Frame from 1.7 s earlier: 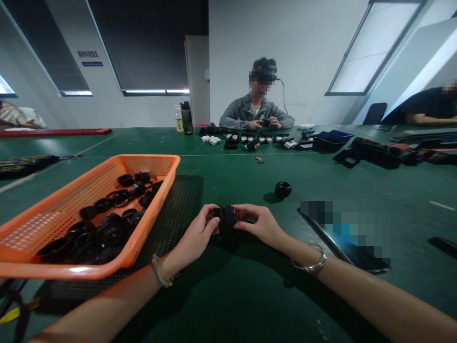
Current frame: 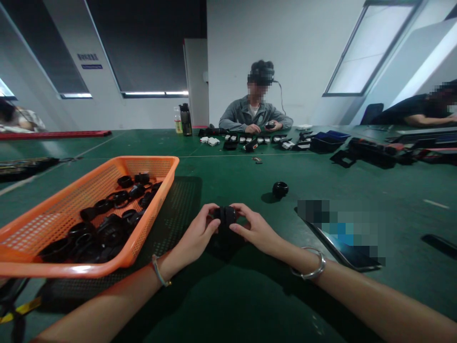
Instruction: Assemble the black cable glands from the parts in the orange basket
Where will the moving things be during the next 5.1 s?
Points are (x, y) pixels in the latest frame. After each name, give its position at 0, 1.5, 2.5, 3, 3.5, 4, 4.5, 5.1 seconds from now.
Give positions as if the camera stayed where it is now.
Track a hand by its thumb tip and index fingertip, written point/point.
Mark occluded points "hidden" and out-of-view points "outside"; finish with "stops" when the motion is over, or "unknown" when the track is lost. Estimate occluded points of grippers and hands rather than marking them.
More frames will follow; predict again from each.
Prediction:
black cable gland: (224, 217) (219, 230) (219, 229) (220, 232) (223, 237) (223, 229) (223, 234) (223, 233)
left hand: (218, 220)/(220, 211) (207, 213)/(215, 226) (207, 210)/(216, 222) (208, 213)/(216, 226) (213, 223)/(215, 226) (208, 209)/(219, 222) (209, 216)/(217, 228) (210, 220)/(217, 223)
right hand: (230, 227)/(225, 210) (220, 234)/(216, 225) (220, 235)/(213, 214) (220, 230)/(215, 222) (222, 217)/(223, 245) (220, 236)/(214, 216) (220, 233)/(216, 226) (218, 228)/(215, 234)

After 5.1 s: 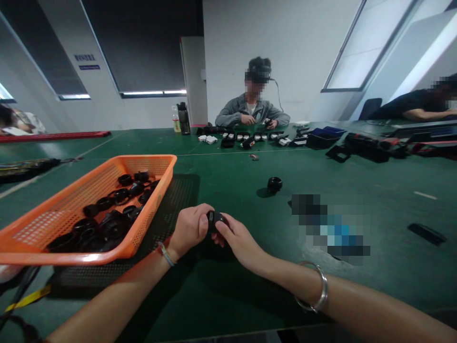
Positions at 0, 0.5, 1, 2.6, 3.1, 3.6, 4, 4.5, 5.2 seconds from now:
black cable gland: (214, 221) (255, 191) (265, 187) (274, 185) stops
black threaded gland body: hidden hidden hidden hidden (161, 158) (221, 210) (213, 204) (217, 210) (220, 208)
black gland cap nut: hidden hidden hidden hidden (174, 158) (236, 206) (233, 199) (227, 210) (230, 208)
left hand: (206, 214)/(214, 217) (213, 211)/(215, 201) (189, 201)/(181, 195) unknown
right hand: (213, 220)/(211, 226) (247, 193)/(252, 188) (259, 186)/(265, 183) (261, 181)/(260, 174) (248, 190)/(243, 185) (229, 220)/(230, 200) (232, 205)/(229, 196) (228, 222)/(221, 200) (235, 220)/(229, 201)

